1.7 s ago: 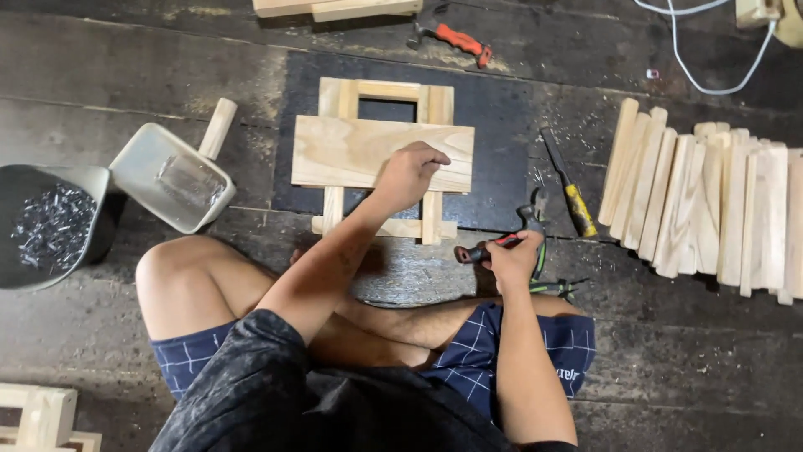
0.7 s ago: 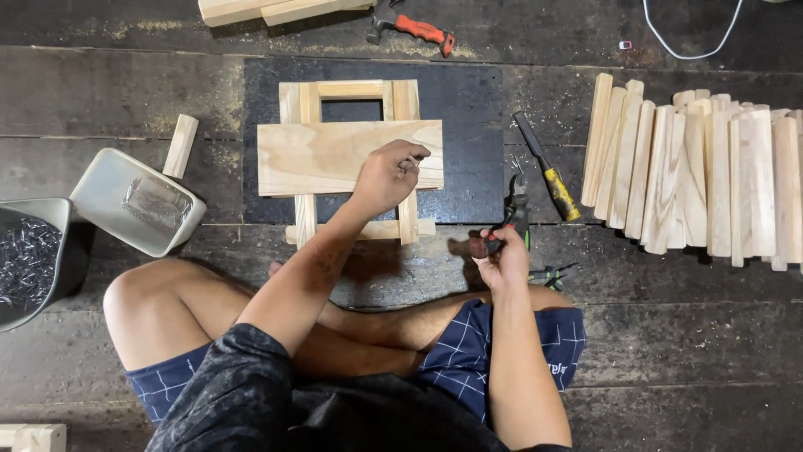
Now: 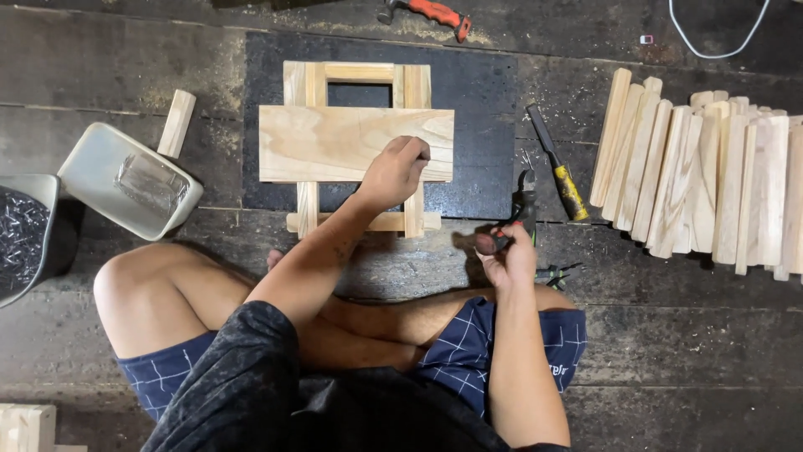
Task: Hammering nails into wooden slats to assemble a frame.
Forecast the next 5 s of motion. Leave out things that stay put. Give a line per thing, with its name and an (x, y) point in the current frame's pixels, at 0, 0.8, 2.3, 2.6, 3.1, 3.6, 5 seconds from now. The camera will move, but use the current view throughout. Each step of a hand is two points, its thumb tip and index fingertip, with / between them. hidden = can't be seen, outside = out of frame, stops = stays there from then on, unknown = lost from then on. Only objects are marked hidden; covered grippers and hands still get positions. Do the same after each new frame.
claw hammer with red and black handle: (508, 231) (496, 202) (452, 179) (451, 176) (471, 181) (472, 191) (451, 188)
left hand: (425, 162)/(426, 156) (425, 168)/(422, 150) (434, 183)/(408, 129) (435, 182)/(410, 129) (425, 175)/(417, 138) (429, 180)/(418, 168) (430, 179)/(418, 145)
right hand: (505, 225)/(507, 226) (481, 224)/(504, 195) (445, 203)/(456, 167) (449, 204)/(452, 176) (466, 206)/(463, 180) (466, 217)/(471, 185) (450, 204)/(451, 179)

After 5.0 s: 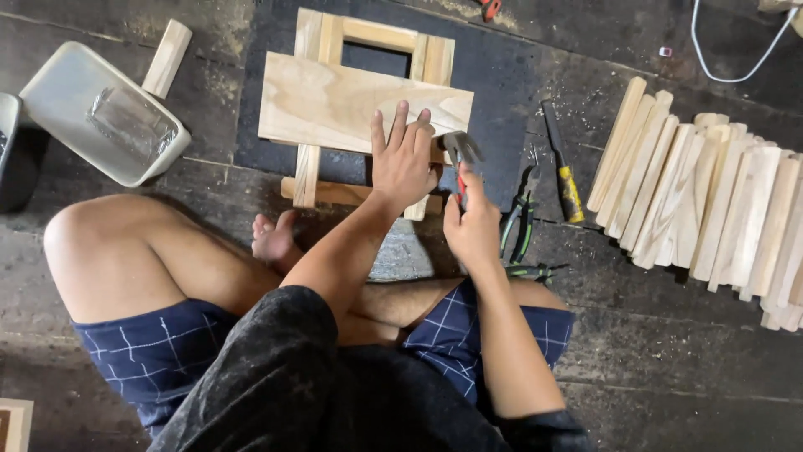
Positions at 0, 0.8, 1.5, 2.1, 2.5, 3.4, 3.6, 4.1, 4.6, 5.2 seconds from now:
claw hammer with red and black handle: (462, 175) (470, 171) (495, 186) (457, 168) (468, 172) (452, 168) (469, 171) (455, 187) (458, 200) (516, 263)
wide wooden board: (365, 108) (365, 108) (365, 108) (365, 108) (365, 108) (365, 108) (365, 108) (341, 115) (366, 118) (383, 118)
left hand: (430, 161)/(426, 123) (431, 160)/(426, 110) (430, 162)/(424, 110) (424, 164)/(422, 110) (424, 167)/(422, 114) (419, 168)/(417, 119) (422, 172)/(420, 122) (258, 154)/(275, 109) (285, 147)/(290, 107) (315, 142)/(321, 106)
right hand: (457, 192)/(464, 166) (457, 195)/(463, 172) (462, 198)/(480, 186) (453, 193)/(461, 172) (452, 198)/(460, 174) (445, 203)/(446, 178) (455, 210)/(470, 181) (429, 194)/(456, 182) (433, 202)/(458, 192) (486, 265)/(521, 259)

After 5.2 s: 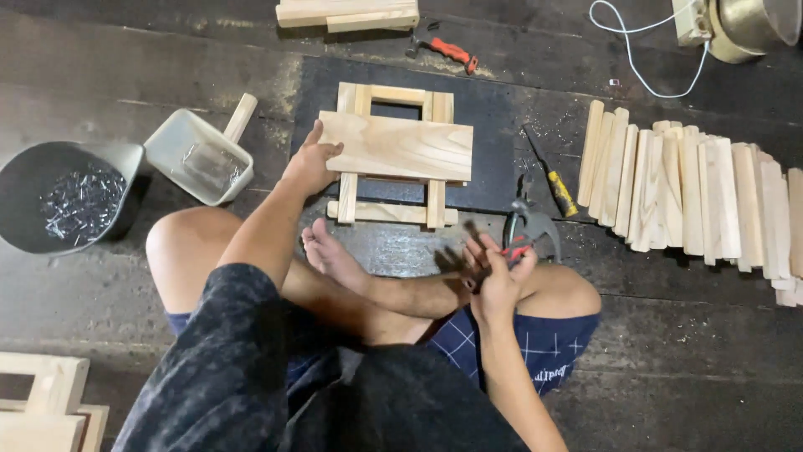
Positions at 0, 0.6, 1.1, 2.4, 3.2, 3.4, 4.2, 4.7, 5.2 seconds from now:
claw hammer with red and black handle: (517, 247) (511, 274) (476, 276) (411, 253) (413, 259) (419, 256) (413, 266) (405, 266) (369, 193)
wide wooden board: (394, 147) (391, 143) (379, 158) stops
small metal nail: hidden hidden hidden (310, 164) (307, 165) (307, 165) (329, 167) (331, 169) (343, 179)
left hand: (340, 177)/(343, 150) (354, 177)/(339, 152) (347, 177)/(331, 150) (312, 166)/(316, 160) (303, 165)/(308, 157) (311, 167)/(312, 162) (326, 169)/(329, 156) (332, 172)/(330, 156) (339, 180)/(333, 163)
right hand: (492, 252)/(521, 244) (484, 278)/(508, 265) (454, 286)/(471, 265) (394, 271)/(406, 252) (396, 274)/(406, 253) (403, 274)/(413, 255) (395, 284)/(406, 263) (383, 286)/(395, 264) (360, 217)/(368, 177)

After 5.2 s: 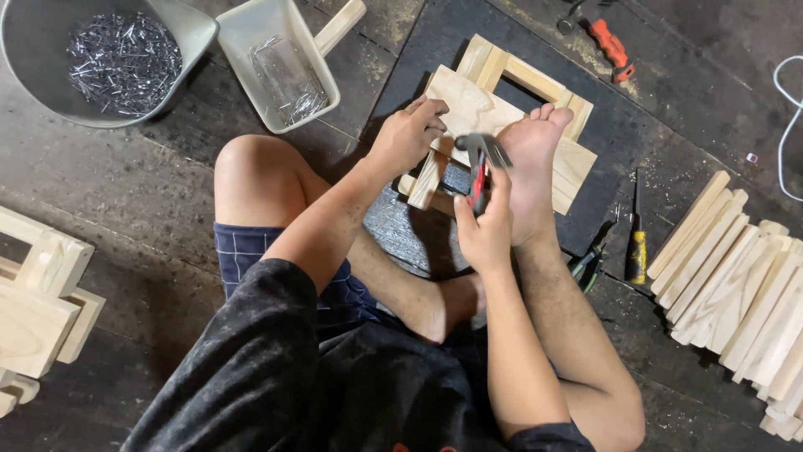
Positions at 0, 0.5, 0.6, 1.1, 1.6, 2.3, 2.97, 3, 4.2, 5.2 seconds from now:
claw hammer with red and black handle: (481, 176) (461, 155) (489, 159) (605, 188) (591, 192) (470, 155) (515, 170) (517, 173) (466, 158) (479, 149)
wide wooden board: (504, 139) (504, 139) (504, 139) (494, 137) stops
left hand: (438, 134)/(444, 113) (428, 138)/(438, 118) (430, 141)/(440, 114) (429, 129)/(411, 106) (429, 130)/(419, 117) (424, 126)/(423, 116) (430, 129)/(432, 107) (428, 129)/(434, 112) (430, 145)/(435, 141) (420, 127)/(416, 104)
right hand: (457, 197)/(488, 157) (455, 180)/(494, 134) (460, 183)/(489, 141) (574, 186)/(594, 180) (561, 198)/(577, 196) (462, 181)/(467, 141) (492, 184)/(528, 145) (495, 192)/(534, 152) (455, 189)/(468, 147) (469, 179)/(492, 134)

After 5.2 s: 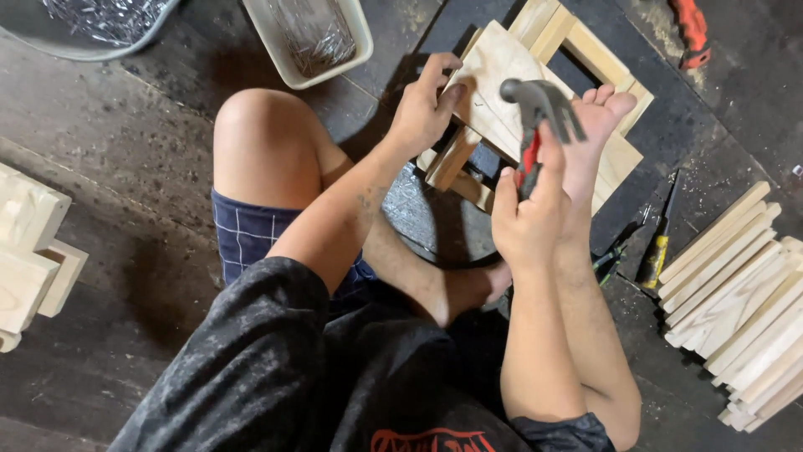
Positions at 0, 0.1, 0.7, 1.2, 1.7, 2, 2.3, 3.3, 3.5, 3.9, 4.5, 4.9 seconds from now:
claw hammer with red and black handle: (532, 138) (513, 137) (505, 132) (497, 141) (493, 143) (492, 133) (528, 171) (472, 150) (507, 180) (491, 194) (594, 296) (586, 266)
left hand: (456, 93)/(456, 65) (456, 91)/(456, 64) (453, 100)/(452, 70) (456, 94)/(453, 69) (453, 91)/(451, 65) (451, 92)/(449, 67) (454, 90)/(452, 66) (445, 98)/(442, 72) (442, 105)/(436, 81) (448, 108)/(438, 78) (313, 26)/(315, 32) (312, 20)/(313, 19)
right hand: (513, 171)/(554, 124) (498, 174)/(520, 125) (492, 177)/(540, 118) (517, 139)/(607, 81) (484, 165)/(520, 121) (484, 167)/(511, 130) (492, 187)/(561, 146) (463, 177)/(470, 152) (497, 186)/(592, 117) (505, 199)/(577, 142) (554, 302)/(594, 296) (550, 279)/(583, 270)

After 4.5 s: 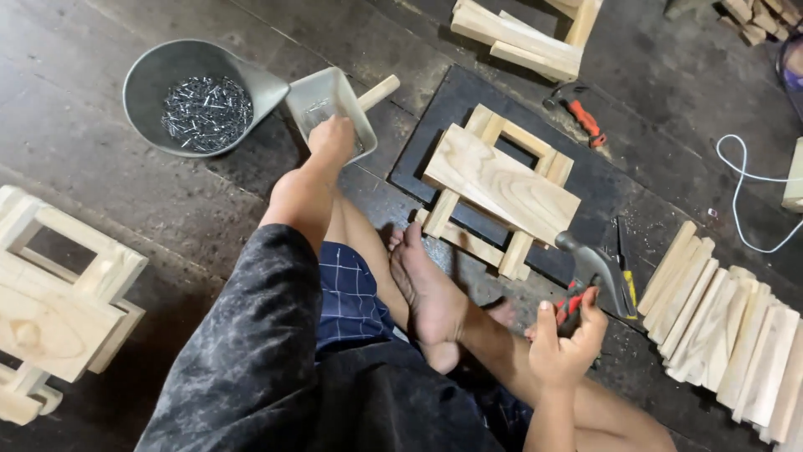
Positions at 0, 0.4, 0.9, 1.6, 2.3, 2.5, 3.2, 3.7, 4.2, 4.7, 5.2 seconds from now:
claw hammer with red and black handle: (578, 299) (571, 281) (569, 286) (568, 291) (576, 292) (575, 288) (578, 281) (598, 240) (600, 210) (616, 261) (573, 290)
small metal nail: hidden hidden hidden (496, 160) (568, 181) (562, 183) stops
left hand: (343, 133)/(344, 138) (343, 129)/(344, 128) (479, 169)/(493, 176) (492, 170)/(496, 169) (571, 186)/(566, 185) (564, 187)/(559, 184) (565, 188)/(560, 183) (559, 195)/(556, 192) (556, 190)/(554, 190) (545, 174)/(556, 167) (488, 165)/(485, 173)
right hand: (546, 309)/(579, 300) (543, 297)/(570, 286) (544, 297)/(577, 283) (543, 299)/(580, 289) (551, 301)/(589, 290) (550, 299)/(588, 288) (553, 291)/(591, 279) (576, 249)/(603, 234) (586, 229)/(600, 215) (590, 270)/(618, 256) (552, 300)/(581, 287)

